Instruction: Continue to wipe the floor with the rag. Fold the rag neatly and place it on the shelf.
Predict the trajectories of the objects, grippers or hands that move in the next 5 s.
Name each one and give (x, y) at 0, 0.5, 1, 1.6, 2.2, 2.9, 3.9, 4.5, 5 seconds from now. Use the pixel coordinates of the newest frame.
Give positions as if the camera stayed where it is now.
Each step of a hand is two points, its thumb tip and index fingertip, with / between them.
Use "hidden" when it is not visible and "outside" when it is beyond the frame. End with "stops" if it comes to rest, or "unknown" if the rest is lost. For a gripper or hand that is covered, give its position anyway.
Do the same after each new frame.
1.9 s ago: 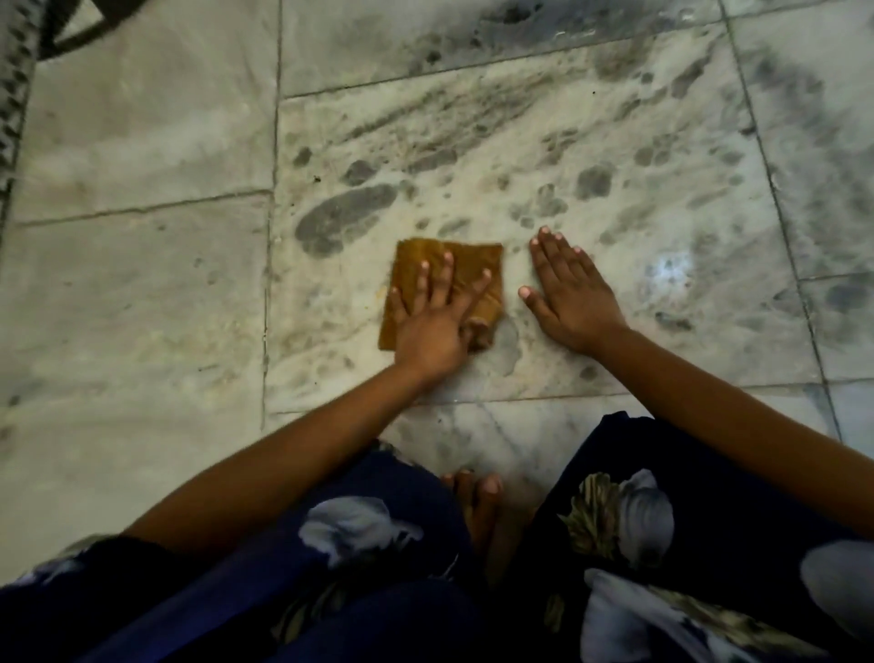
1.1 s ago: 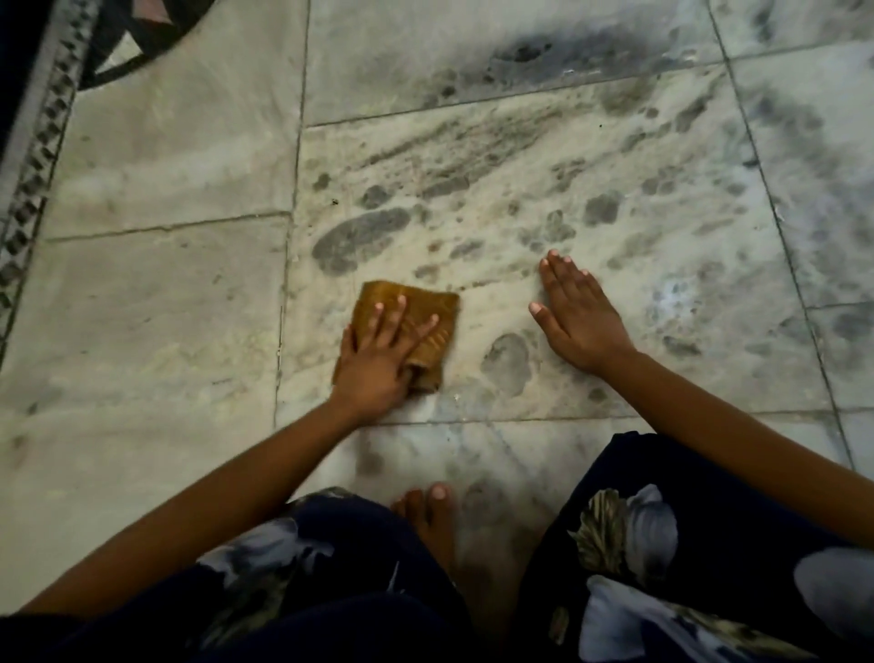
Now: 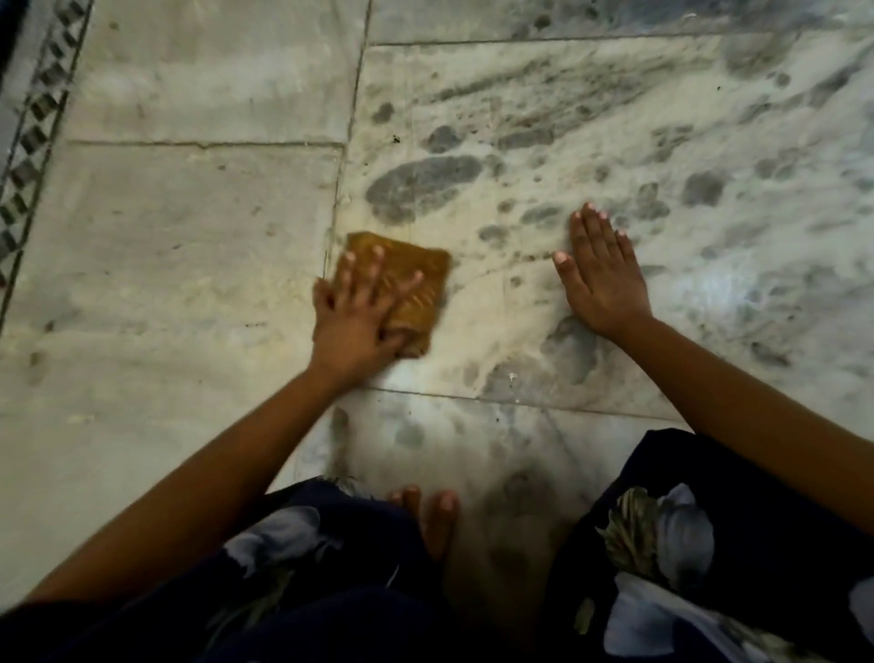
mustard-brown patterned rag: (389, 293) (476, 223) (473, 131) (536, 338) (476, 227) (455, 4) hidden hidden hidden
left hand: (415, 330)/(413, 270) (512, 270)/(525, 208) (502, 158)/(509, 111) (544, 331)/(548, 290) (442, 161)/(492, 165) outside unknown
right hand: (560, 254)/(580, 211) (565, 253)/(581, 211) (629, 275)/(647, 232) (620, 266)/(636, 225) (676, 154)/(684, 101) outside unknown

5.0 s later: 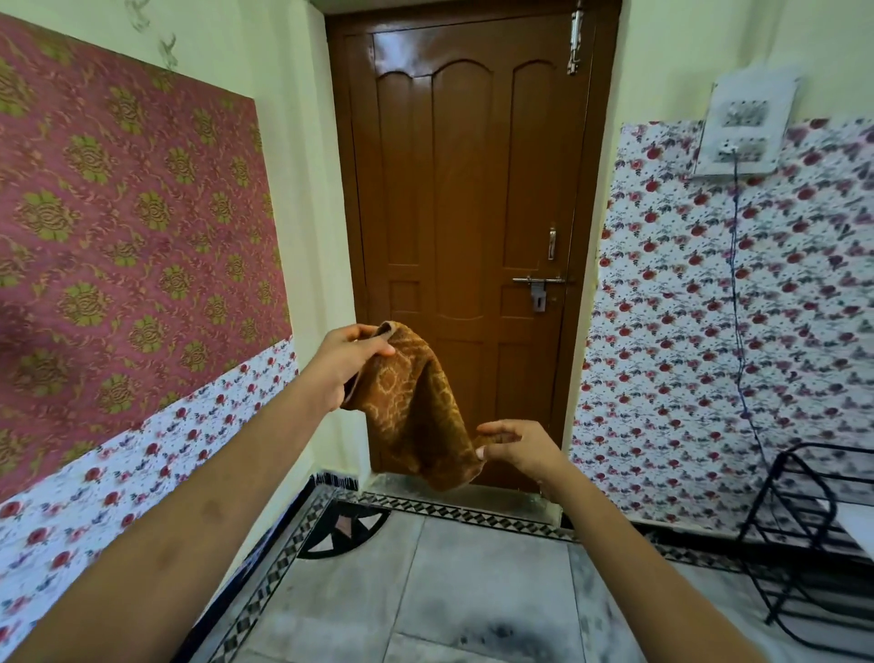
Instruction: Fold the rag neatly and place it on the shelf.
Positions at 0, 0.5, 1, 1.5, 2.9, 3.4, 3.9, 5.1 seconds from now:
mustard-brown patterned rag: (412, 406) (386, 422) (400, 435) (404, 450) (412, 440) (386, 445) (417, 454) (414, 396)
left hand: (397, 342)/(393, 339) (375, 330)/(379, 332) (374, 362)/(385, 340) (431, 364)/(417, 364) (348, 347)/(357, 334) (316, 372)/(330, 361) (338, 390)/(351, 378) (414, 317)/(401, 303)
right hand: (478, 455)/(475, 428) (412, 429)/(432, 399) (404, 389)/(396, 380) (431, 367)/(417, 371) (499, 367)/(486, 349) (475, 395)/(468, 391) (499, 352)/(492, 356) (424, 318)/(425, 298)

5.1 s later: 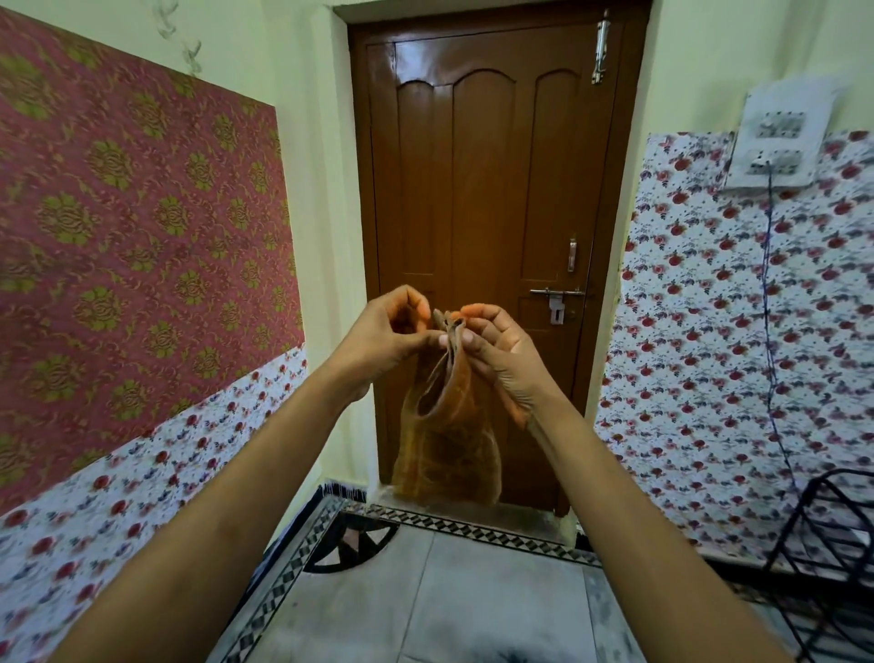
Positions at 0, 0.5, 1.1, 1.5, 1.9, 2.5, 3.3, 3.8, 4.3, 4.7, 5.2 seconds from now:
mustard-brown patterned rag: (447, 421) (451, 482) (441, 440) (401, 403) (425, 470) (437, 478) (451, 464) (524, 503) (737, 519) (860, 519) outside
left hand: (447, 334)/(433, 319) (464, 377)/(457, 330) (433, 326)/(429, 320) (368, 305)/(362, 308) (398, 411)/(394, 407) (418, 441)/(426, 447) (420, 466)/(423, 444) (490, 499)/(492, 464) (705, 512)/(692, 480) (820, 514)/(826, 495) outside
right hand: (459, 337)/(460, 314) (468, 353)/(459, 358) (453, 402)/(446, 398) (470, 447)/(463, 441) (466, 426)/(470, 437) (480, 415)/(461, 422) (473, 464)/(480, 455) (546, 504)/(552, 491) (764, 516)/(754, 503) outside outside

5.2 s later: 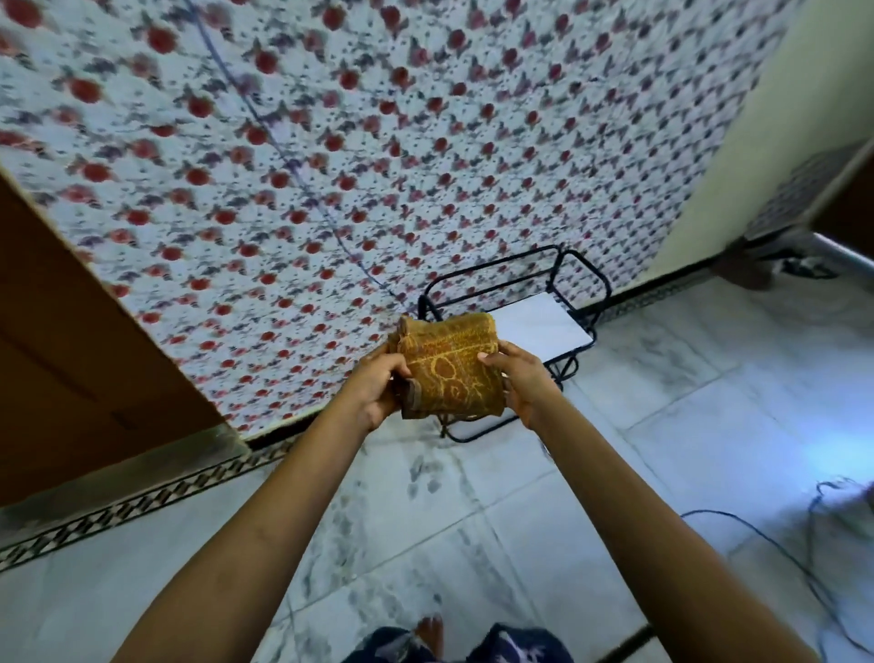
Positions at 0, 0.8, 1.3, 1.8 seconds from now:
mustard-brown patterned rag: (449, 366) (551, 287) (522, 298) (514, 320)
left hand: (405, 378)/(404, 366) (528, 289)/(532, 281) (511, 298)/(504, 293) (504, 323)/(494, 320)
right hand: (479, 358)/(477, 347) (566, 275)/(561, 276) (535, 293)/(530, 290) (525, 314)/(523, 312)

